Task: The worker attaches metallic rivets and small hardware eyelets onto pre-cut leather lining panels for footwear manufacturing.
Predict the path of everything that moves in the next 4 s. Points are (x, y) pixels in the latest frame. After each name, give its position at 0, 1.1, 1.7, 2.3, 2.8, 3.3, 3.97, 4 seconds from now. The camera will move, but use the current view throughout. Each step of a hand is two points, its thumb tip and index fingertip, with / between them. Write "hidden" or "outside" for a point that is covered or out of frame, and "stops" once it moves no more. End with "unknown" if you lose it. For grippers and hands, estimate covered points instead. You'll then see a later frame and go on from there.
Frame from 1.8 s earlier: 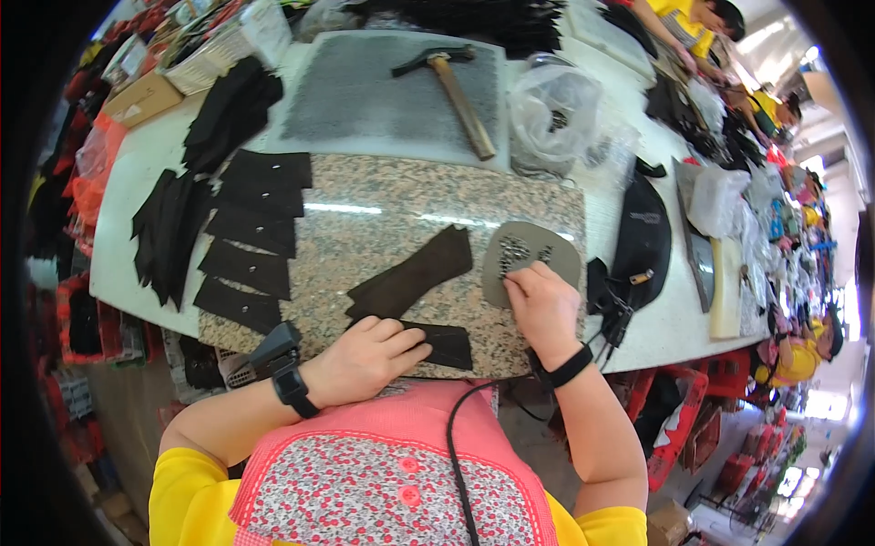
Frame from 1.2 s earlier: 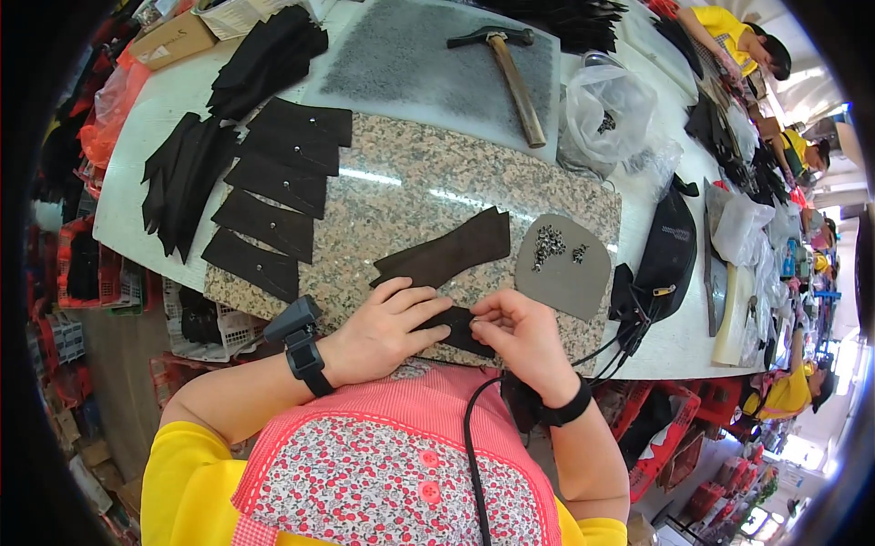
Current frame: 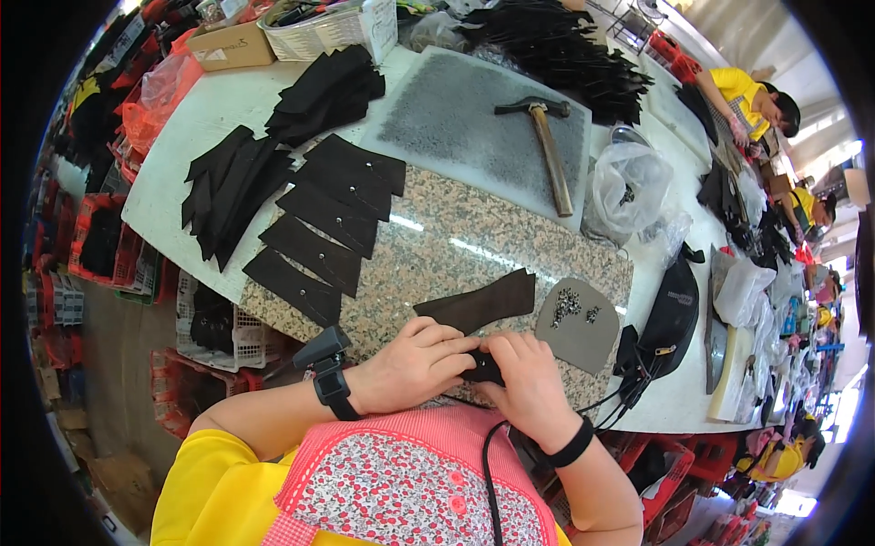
dark leather panel: (481, 367) (468, 208) stops
dark leather panel: (479, 303) (476, 294) (489, 325) (511, 345) (505, 344) (489, 353) (460, 359) (461, 357)
left hand: (454, 384)/(472, 365) (451, 315)/(473, 277) (475, 328)/(482, 309) (488, 360)/(497, 333) (475, 348)/(488, 325) (455, 354)/(478, 347) (423, 364)/(452, 360) (423, 363)/(452, 359)
right hand: (486, 383)/(492, 349) (595, 336)/(600, 329) (589, 329)/(590, 329) (521, 352)/(527, 344) (511, 345)/(549, 315) (539, 366)/(553, 349) (531, 368)/(539, 362) (531, 368)/(539, 362)

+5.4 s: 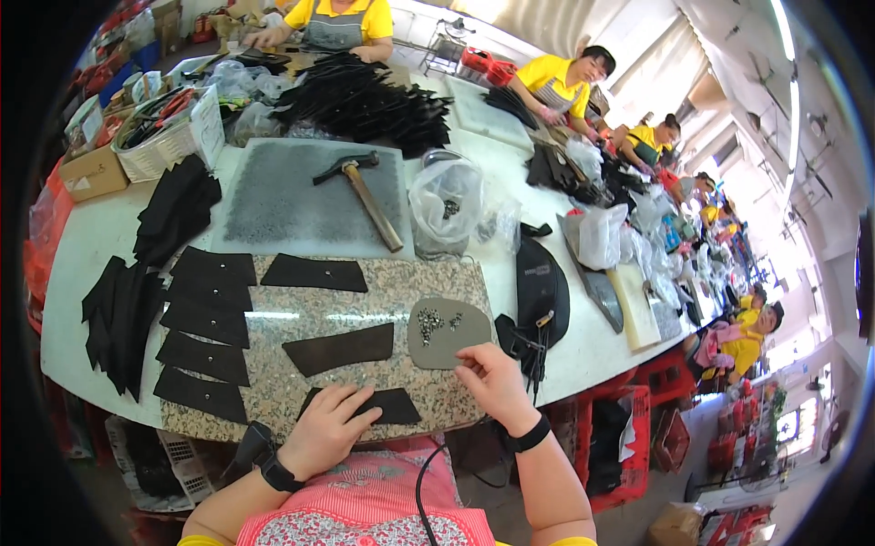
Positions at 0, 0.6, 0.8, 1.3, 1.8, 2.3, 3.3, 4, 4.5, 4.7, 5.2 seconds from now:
dark leather panel: (375, 407) (376, 403) (375, 403) (376, 399) (375, 402) (373, 399) (364, 400) (365, 399) (368, 396) (356, 400) (328, 328)
left hand: (364, 429)/(376, 413) (367, 432)/(378, 412) (365, 432)/(375, 413) (367, 428)/(379, 406) (366, 433)/(379, 410) (364, 428)/(380, 407) (360, 428)/(369, 411) (357, 425)/(360, 411) (361, 418)/(366, 401) (346, 430)/(353, 407) (320, 352)/(326, 317)
right hand: (457, 371)/(459, 356) (457, 326)/(456, 319) (466, 330)/(465, 324) (430, 335)/(418, 310) (459, 326)/(459, 312) (438, 343)/(438, 341) (380, 402)/(378, 393) (374, 409)/(373, 407) (367, 390)/(367, 380) (352, 396)/(356, 382) (468, 372)/(467, 364)

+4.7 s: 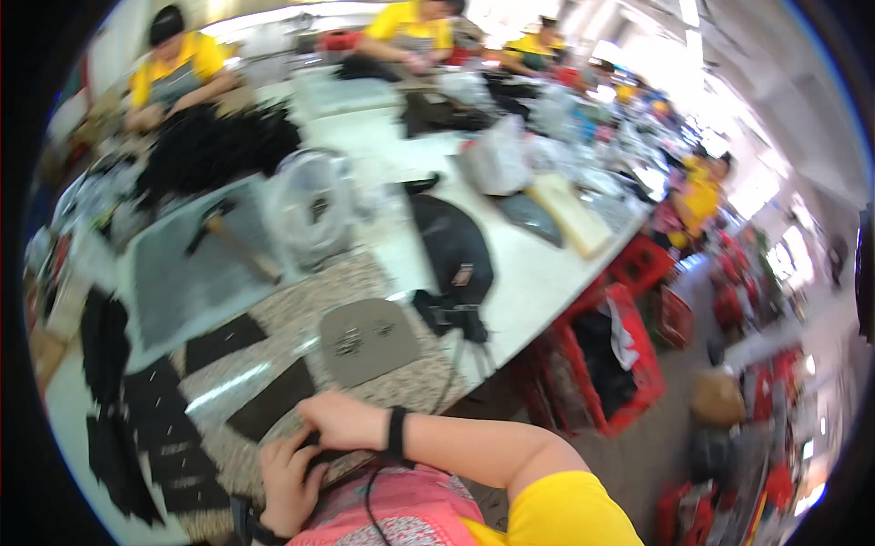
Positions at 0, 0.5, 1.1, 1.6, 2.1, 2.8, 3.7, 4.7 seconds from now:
dark leather panel: (314, 444) (254, 392) (253, 354) (244, 360) stops
dark leather panel: (273, 400) (273, 400) (273, 400) (288, 390) (326, 428) (318, 446) (308, 445) (333, 435)
left hand: (325, 472)/(318, 450) (261, 415)/(248, 382) (258, 377)/(251, 350) (294, 414)/(280, 383) (325, 438)/(323, 425) (314, 457)/(307, 435) (303, 454)/(298, 436) (326, 453)/(318, 430)
right hand: (319, 436)/(316, 421) (406, 377)/(402, 369) (421, 360)/(417, 351) (417, 330)/(421, 322) (413, 340)/(415, 335) (361, 347)/(351, 337) (401, 335)/(411, 338) (335, 438)/(333, 430)

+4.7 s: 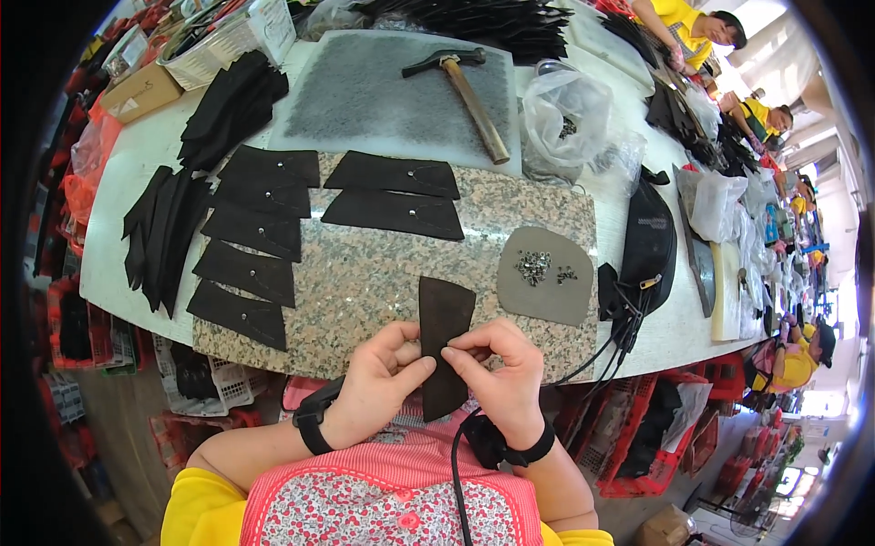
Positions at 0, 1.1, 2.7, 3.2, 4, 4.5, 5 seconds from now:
dark leather panel: (444, 345) (404, 328) (403, 298) (409, 259) (395, 255) stops
dark leather panel: hidden hidden hidden hidden (151, 234) (353, 286) (434, 281)
left hand: (429, 362)/(432, 332) (397, 364)/(423, 338) (412, 370)/(419, 312) (390, 296)/(374, 237) (135, 271)/(128, 262) (357, 301)/(360, 258) (438, 325)/(446, 313)
right hand: (451, 353)/(458, 345) (542, 285)/(547, 279) (469, 313)/(475, 303) (511, 342)/(512, 342) (536, 337)/(537, 337) (567, 305)/(570, 301) (553, 287)/(561, 286)

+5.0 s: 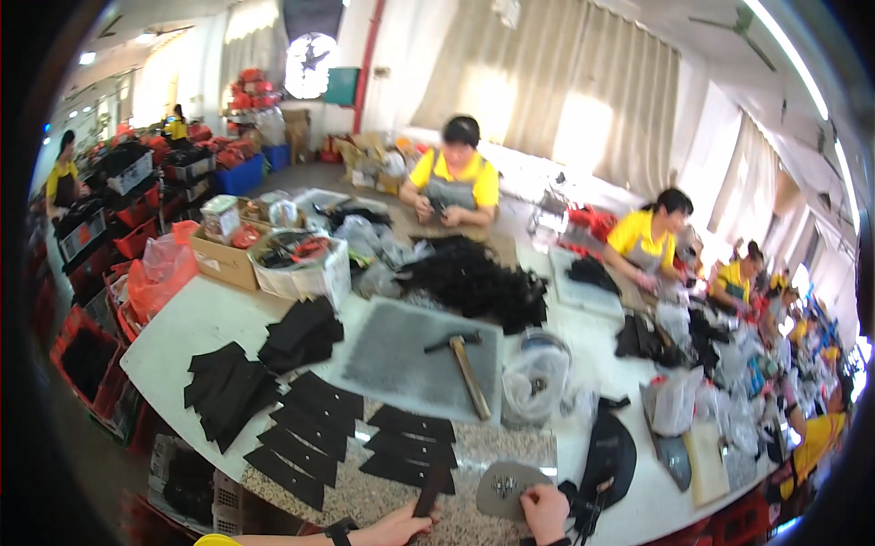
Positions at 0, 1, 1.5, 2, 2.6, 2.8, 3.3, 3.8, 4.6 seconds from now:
dark leather panel: (431, 491) (418, 513) (442, 514) (449, 529) (443, 520) (434, 515) (454, 502) (456, 513) (445, 514)
left hand: (431, 519)/(437, 513) (410, 532)/(417, 514) (408, 533)/(414, 527) (409, 537)/(419, 529) (416, 529)/(423, 517) (410, 526)/(418, 512) (440, 519)/(446, 493) (438, 534)/(446, 504) (417, 527)/(430, 495)
right hand: (523, 498)/(530, 497) (513, 515)/(520, 512) (492, 520)/(496, 514) (480, 529)/(483, 513) (465, 526)/(467, 509) (466, 527)/(468, 516) (494, 519)/(495, 514) (460, 517)/(464, 508) (457, 516)/(466, 494)

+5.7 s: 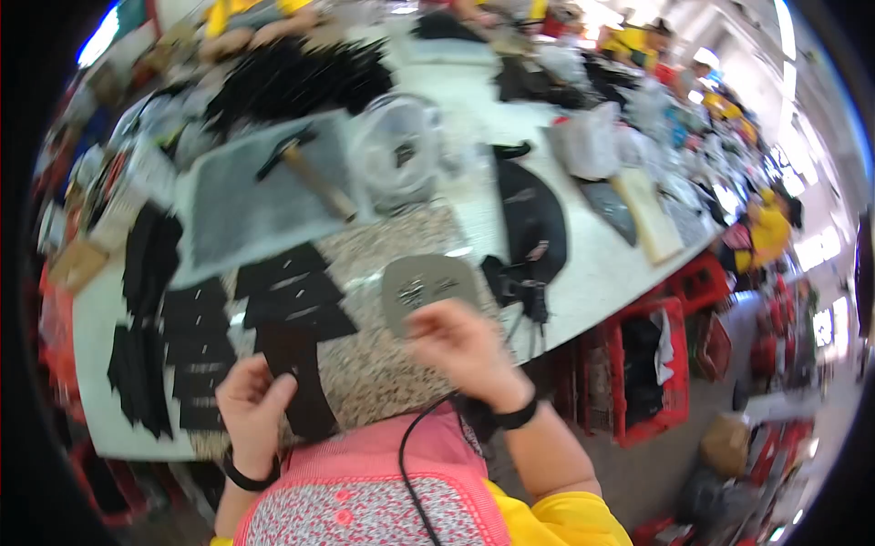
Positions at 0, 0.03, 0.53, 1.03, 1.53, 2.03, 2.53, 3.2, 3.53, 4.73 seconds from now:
dark leather panel: (297, 382) (285, 378) (330, 392) (330, 371) (317, 367) (337, 366) (346, 364) (348, 365) (339, 369) (359, 355)
left hand: (289, 384)/(279, 361) (282, 383)/(275, 362) (337, 418)/(340, 393) (348, 426)/(335, 376) (334, 420)/(321, 371) (336, 431)/(326, 380) (347, 424)/(331, 381) (350, 427)/(336, 382) (339, 432)/(326, 384) (127, 388)/(107, 380)
right hand: (415, 347)/(412, 321) (435, 336)/(434, 315) (454, 304)/(454, 292) (434, 292)/(439, 289) (426, 295)/(427, 293) (391, 334)/(389, 325) (344, 360)/(339, 353) (343, 363)/(343, 348) (400, 335)/(404, 331) (483, 276)/(484, 276)

